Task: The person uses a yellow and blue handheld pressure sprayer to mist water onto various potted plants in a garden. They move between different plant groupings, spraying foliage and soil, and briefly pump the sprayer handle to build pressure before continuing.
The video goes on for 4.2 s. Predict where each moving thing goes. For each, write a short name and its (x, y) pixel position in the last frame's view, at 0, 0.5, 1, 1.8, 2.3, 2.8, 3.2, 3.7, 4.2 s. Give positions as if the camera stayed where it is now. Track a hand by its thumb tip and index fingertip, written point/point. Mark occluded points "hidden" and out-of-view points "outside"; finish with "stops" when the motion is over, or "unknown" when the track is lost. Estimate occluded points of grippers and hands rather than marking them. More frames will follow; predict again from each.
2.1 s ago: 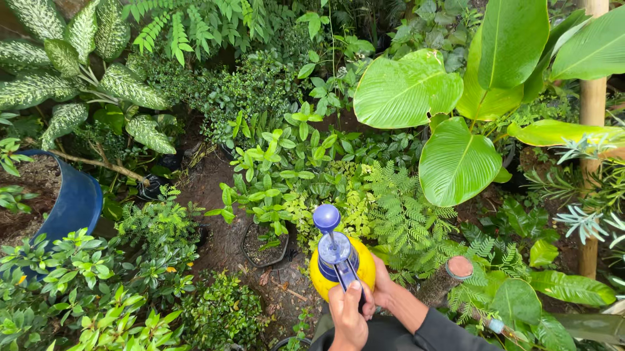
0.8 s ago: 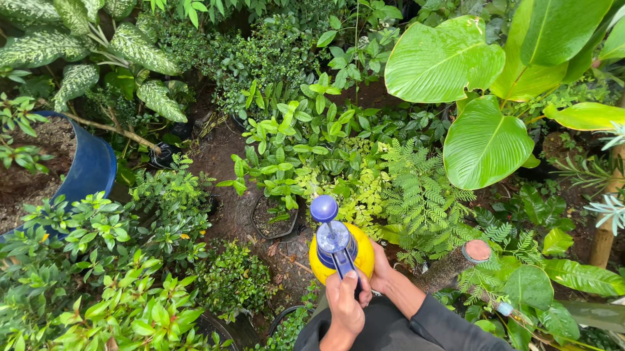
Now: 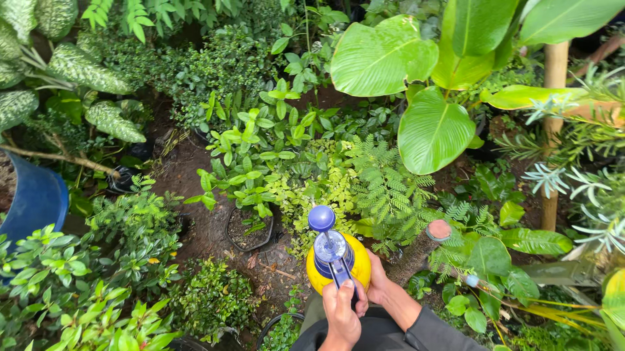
yellow and blue pressure sprayer: (336, 258) (348, 259) (358, 256) (350, 254) (343, 252) (376, 253) (397, 261) (413, 259) (416, 260)
left hand: (346, 281)/(360, 298) (355, 280)/(368, 299) (366, 278)/(378, 297) (358, 278)/(370, 294) (355, 279)/(363, 300) (384, 290)/(383, 309) (399, 295)/(396, 315) (416, 294)/(409, 314) (417, 293)/(413, 310)
right hand: (363, 248)/(339, 253) (375, 251)/(351, 253) (385, 250)/(360, 250) (374, 247)/(350, 249) (364, 240)/(342, 241) (399, 246)/(378, 243) (419, 261)/(399, 253) (435, 259)/(414, 247) (440, 261)/(420, 251)

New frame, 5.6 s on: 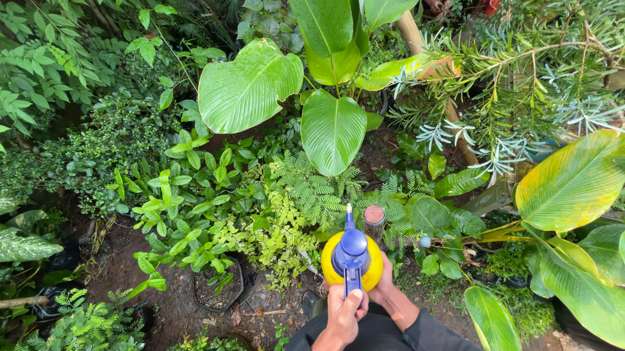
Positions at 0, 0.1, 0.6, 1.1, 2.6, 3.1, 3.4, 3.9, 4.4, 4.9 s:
yellow and blue pressure sprayer: (352, 259) (355, 257) (370, 256) (374, 254) (407, 261) (401, 261) (399, 265) (405, 270) (402, 275) (400, 278)
left hand: (357, 290)/(360, 311) (361, 290)/(365, 310) (375, 289)/(378, 311) (381, 286)/(382, 308) (411, 292)/(409, 308) (403, 292)/(403, 308) (403, 297)/(402, 312) (408, 302)/(407, 319) (405, 305)/(404, 324) (405, 309)/(404, 326)
right hand: (375, 247)/(353, 245) (378, 246)/(357, 244) (393, 251)/(373, 245) (396, 249)/(376, 244) (429, 264)/(408, 256) (423, 261)/(404, 253) (422, 261)/(402, 254) (428, 268)/(409, 260) (425, 273)/(405, 265) (423, 275)/(404, 266)

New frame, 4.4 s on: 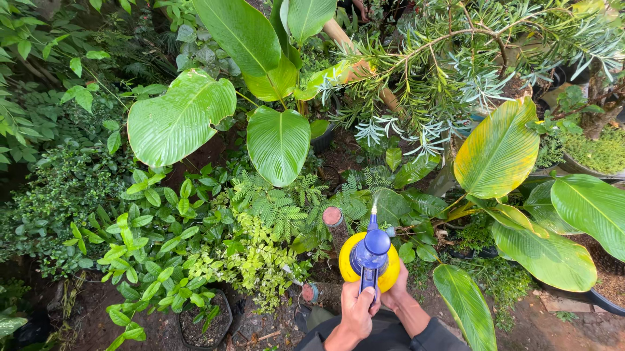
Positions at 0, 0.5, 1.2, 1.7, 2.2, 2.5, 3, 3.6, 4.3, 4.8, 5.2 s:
yellow and blue pressure sprayer: (369, 259) (367, 263) (356, 266) (344, 272) (321, 283) (306, 289) (289, 287) (284, 279) (289, 271) (311, 269) (324, 278)
left hand: (370, 287)/(373, 304) (370, 290)/(373, 307) (359, 296)/(368, 308) (350, 302)/(359, 314) (327, 314)/(338, 322) (310, 320)/(324, 326) (292, 313)/(306, 318) (283, 304)/(298, 310) (287, 296)/(301, 302) (312, 296)/(323, 305) (326, 305)/(338, 316)
right hand: (394, 254)/(374, 250) (392, 256)/(374, 251) (382, 256)/(361, 254) (367, 256)/(347, 257) (344, 264)/(323, 265) (327, 268)/(308, 271) (312, 267)/(294, 271) (307, 260)/(290, 265) (315, 256)/(297, 259) (337, 255)/(316, 258) (348, 263)/(327, 264)

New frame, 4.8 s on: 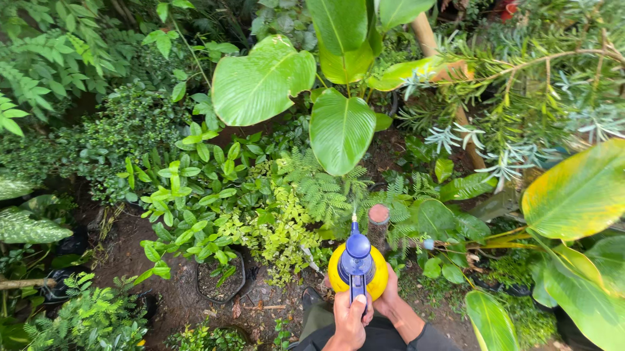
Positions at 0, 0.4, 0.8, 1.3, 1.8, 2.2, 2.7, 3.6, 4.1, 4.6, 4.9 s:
yellow and blue pressure sprayer: (357, 267) (369, 280) (348, 292) (318, 293) (318, 298) (326, 311) (333, 320) outside outside outside outside
left hand: (359, 296)/(367, 308) (373, 310)/(380, 323) (348, 324)/(358, 333) (317, 329)/(329, 338) (321, 336)/(333, 344) (335, 347)/(348, 350) outside outside outside outside outside
right hand: (382, 261)/(360, 257) (392, 272)/(370, 267) (375, 279)/(353, 272) (344, 278)/(322, 277) (343, 280)/(320, 282) (348, 287)/(326, 294) (353, 295)/(332, 304) (247, 344)/outside outside outside outside

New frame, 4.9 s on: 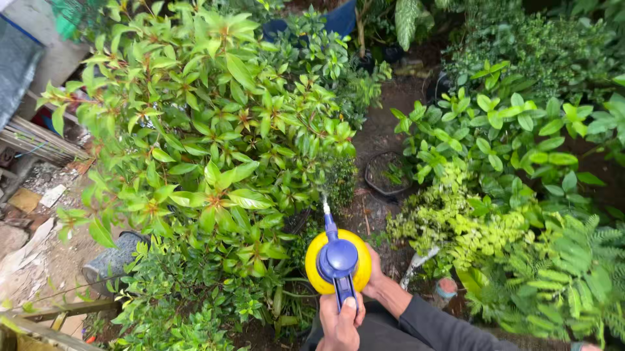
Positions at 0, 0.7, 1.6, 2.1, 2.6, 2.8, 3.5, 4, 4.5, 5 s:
yellow and blue pressure sprayer: (338, 261) (325, 255) (375, 197) (372, 180) (362, 183) (358, 190) (395, 178) (403, 172) (410, 186) (401, 187)
left hand: (348, 300)/(357, 315) (324, 297)/(329, 307) (396, 219)/(401, 232) (394, 199)/(401, 211) (383, 201)/(392, 210) (374, 205)/(385, 212) (382, 217)/(393, 222) (408, 222)/(399, 231) (418, 223)/(410, 234) (409, 220)/(407, 232)
right hand: (359, 240)/(336, 245) (355, 230)/(334, 232) (392, 183)/(375, 188) (387, 165)/(368, 172) (376, 166)/(356, 174) (376, 177)/(360, 186) (363, 135)/(385, 148) (412, 106)/(446, 122) (412, 122)/(427, 152) (385, 143)/(410, 160)

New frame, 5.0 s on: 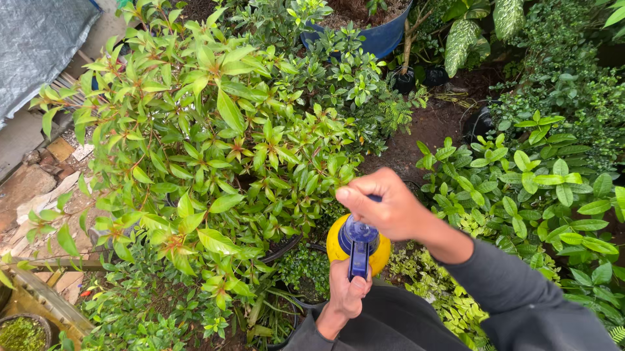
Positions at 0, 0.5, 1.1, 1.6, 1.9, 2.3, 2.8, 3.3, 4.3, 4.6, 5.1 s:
yellow and blue pressure sprayer: (358, 241) (361, 243) (361, 244) (360, 243) (360, 243) (359, 249) (352, 241) (349, 237) (356, 251) (351, 236) (351, 220)
left hand: (360, 280)/(365, 285) (365, 288)/(366, 289) (363, 287)/(364, 290) (364, 286)/(362, 291) (363, 285)/(363, 288) (355, 284)/(363, 288) (351, 281)/(359, 283) (358, 285)/(358, 280) (352, 282)/(359, 290) (356, 258)/(356, 278) (358, 249)/(361, 261)
right hand: (341, 194)/(369, 217) (349, 186)/(367, 214) (348, 194)/(337, 215) (373, 160)/(357, 192) (374, 172)/(359, 200) (347, 199)/(343, 221) (336, 186)/(337, 205) (366, 125)/(358, 154) (342, 202)/(337, 209) (338, 186)/(333, 182) (349, 201)/(353, 197)

